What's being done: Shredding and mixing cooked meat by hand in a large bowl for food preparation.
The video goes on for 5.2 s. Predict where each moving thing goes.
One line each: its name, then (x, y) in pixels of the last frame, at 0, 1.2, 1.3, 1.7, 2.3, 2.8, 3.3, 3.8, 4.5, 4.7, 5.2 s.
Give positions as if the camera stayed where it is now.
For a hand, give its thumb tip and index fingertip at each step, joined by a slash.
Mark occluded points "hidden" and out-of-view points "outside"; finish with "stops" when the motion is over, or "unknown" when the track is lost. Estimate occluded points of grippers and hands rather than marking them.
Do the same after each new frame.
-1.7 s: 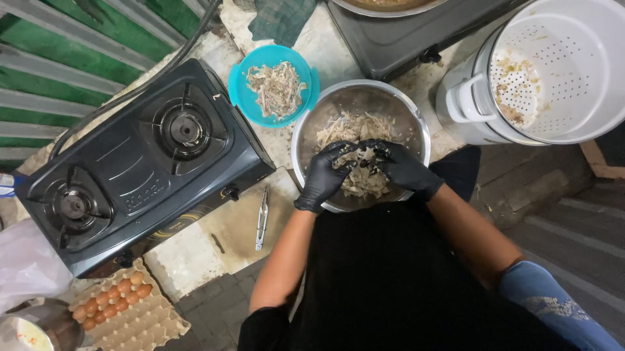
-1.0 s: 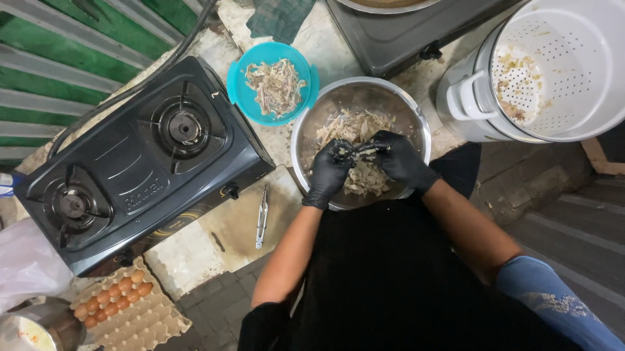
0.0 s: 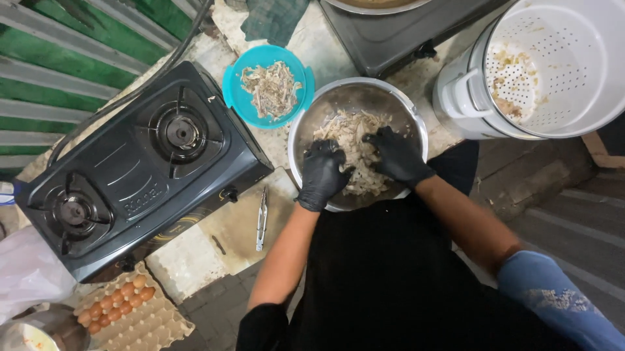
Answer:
left hand: (352, 171)/(342, 163) (379, 163)/(378, 155) (379, 162)/(379, 155) (380, 164)/(377, 145) (352, 156)/(349, 150) (348, 155)/(347, 144) (342, 160)/(339, 146) (333, 155)/(329, 144) (361, 173)/(360, 151) (363, 174)/(361, 149) (366, 172)/(367, 167)
right hand: (369, 168)/(367, 139) (381, 177)/(382, 142) (386, 174)/(384, 145) (385, 155)/(385, 139) (378, 160)/(377, 140) (357, 144)/(354, 140) (359, 150)/(349, 142) (367, 157)/(363, 129) (367, 175)/(368, 159) (374, 163)/(373, 154) (392, 145)/(387, 145)

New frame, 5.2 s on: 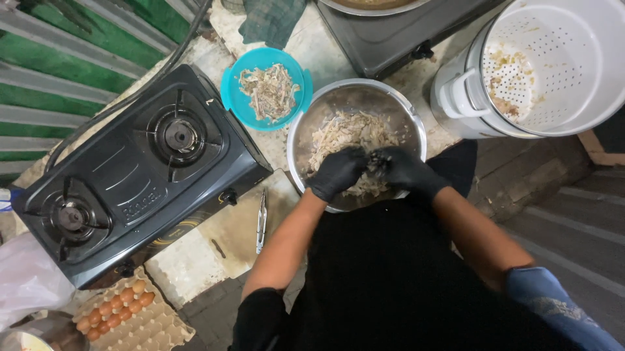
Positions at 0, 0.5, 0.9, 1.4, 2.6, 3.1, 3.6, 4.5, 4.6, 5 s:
left hand: (365, 171)/(366, 166) (348, 158)/(349, 151) (354, 162)/(356, 153) (348, 179)/(349, 168) (359, 164)/(351, 163) (351, 170)/(352, 165) (266, 99)/(267, 110) (368, 164)/(376, 150) (369, 162)/(375, 151) (366, 167)/(365, 162)
right hand: (391, 144)/(385, 143) (360, 173)/(365, 156) (361, 165)/(367, 162) (373, 151)/(368, 148) (366, 154)/(366, 147) (359, 166)/(356, 159) (387, 174)/(381, 166) (387, 181)/(387, 155) (387, 177)/(385, 152) (378, 170)/(379, 153)

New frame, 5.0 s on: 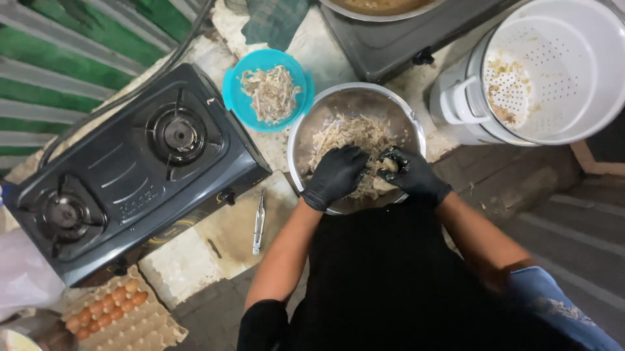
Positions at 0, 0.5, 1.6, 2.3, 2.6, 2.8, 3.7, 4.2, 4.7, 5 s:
left hand: (367, 170)/(366, 166) (362, 181)/(361, 174) (369, 167)/(372, 164) (361, 158)/(366, 163) (366, 162)/(360, 165) (361, 161)/(360, 159) (364, 167)/(359, 166) (363, 161)/(357, 158) (347, 152)/(346, 151) (378, 167)/(360, 155)
right hand: (379, 175)/(380, 157) (385, 169)/(383, 157) (385, 163)/(377, 143) (379, 152)/(376, 148) (379, 150)/(374, 147) (380, 150)/(375, 149) (379, 149)/(372, 148) (381, 152)/(377, 147) (387, 172)/(374, 153) (378, 153)/(370, 140)

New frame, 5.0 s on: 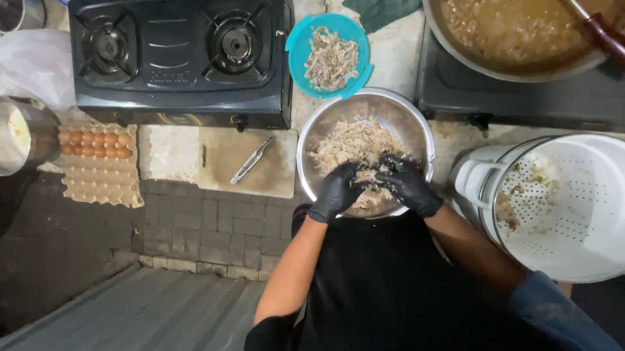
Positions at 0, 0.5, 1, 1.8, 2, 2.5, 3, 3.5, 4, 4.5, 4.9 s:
left hand: (368, 185)/(360, 165) (364, 172)/(362, 174) (352, 169)/(352, 161) (372, 170)/(370, 162) (372, 168)/(367, 161) (363, 168)/(360, 159) (365, 172)/(365, 164) (359, 167)/(360, 164) (351, 160)/(353, 146) (374, 178)/(371, 160) (374, 174)/(370, 161)
right hand: (374, 173)/(377, 158) (367, 177)/(371, 167) (389, 174)/(390, 150) (372, 172)/(373, 161) (380, 166)/(379, 158) (377, 164)/(370, 150) (374, 169)/(373, 157) (383, 168)/(378, 160) (395, 169)/(392, 152) (363, 180)/(377, 152) (374, 171)/(376, 154)

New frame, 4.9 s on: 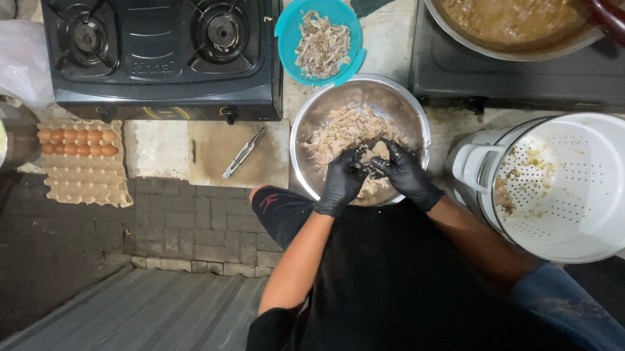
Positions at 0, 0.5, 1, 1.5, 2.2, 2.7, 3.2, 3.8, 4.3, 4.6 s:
chunk of cooked meat: (376, 152) (370, 156) (366, 157) (374, 159) (371, 160) (385, 160) (370, 160) (382, 164) hidden hidden
left hand: (371, 161)/(366, 148) (372, 166)/(369, 145) (359, 160)/(359, 150) (349, 157)/(351, 145) (367, 163)/(362, 160) (356, 162)/(352, 154) (356, 163)/(357, 156) (358, 166)/(360, 161) (373, 177)/(365, 148) (373, 169)/(371, 155)
right hand: (370, 159)/(372, 141) (370, 159)/(368, 149) (373, 160)/(368, 149) (382, 158)/(379, 139) (371, 165)/(372, 147) (372, 156)/(375, 149) (371, 163)/(372, 154) (370, 170)/(373, 156) (374, 161)/(376, 152) (378, 161)/(379, 156)

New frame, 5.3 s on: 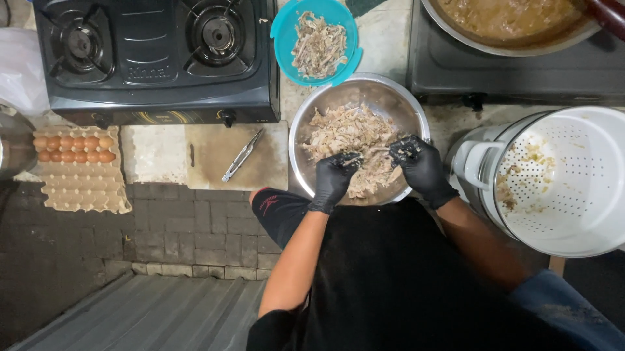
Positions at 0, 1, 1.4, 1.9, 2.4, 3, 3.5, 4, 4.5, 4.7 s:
left hand: (360, 161)/(359, 154) (360, 157)/(362, 153) (352, 156)/(355, 155) (375, 168)/(377, 154) (362, 168)/(362, 164) (353, 168)/(356, 164) (311, 81)/(308, 84) (318, 86)/(318, 82) (353, 130)/(351, 127) (364, 141)/(365, 141)
right hand: (390, 144)/(391, 142) (376, 159)/(377, 156) (383, 157)/(378, 151) (385, 153)/(383, 144) (373, 152)/(378, 145) (372, 154)/(378, 147) (385, 175)/(373, 158) (388, 155)/(388, 141) (384, 150)/(386, 143) (383, 151)/(385, 149)

